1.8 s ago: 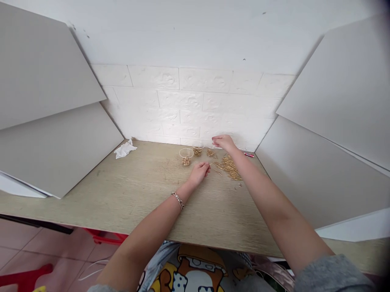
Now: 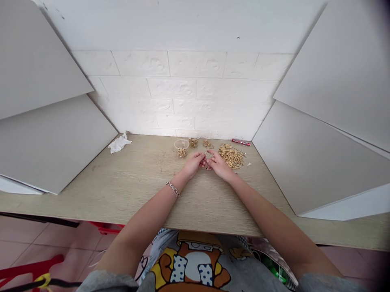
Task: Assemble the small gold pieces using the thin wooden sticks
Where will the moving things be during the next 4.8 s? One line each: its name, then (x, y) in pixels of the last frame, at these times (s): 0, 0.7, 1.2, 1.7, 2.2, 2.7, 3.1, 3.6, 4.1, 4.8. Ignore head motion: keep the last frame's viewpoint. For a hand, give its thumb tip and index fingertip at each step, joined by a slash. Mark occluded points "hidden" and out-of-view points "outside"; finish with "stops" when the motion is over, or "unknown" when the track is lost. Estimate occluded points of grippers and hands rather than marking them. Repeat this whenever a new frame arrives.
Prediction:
right hand: (206, 160)/(205, 151) (206, 159)/(205, 158) (206, 160)/(204, 160) (210, 156)/(209, 156) (213, 154)/(210, 154) (213, 155)/(210, 155) stops

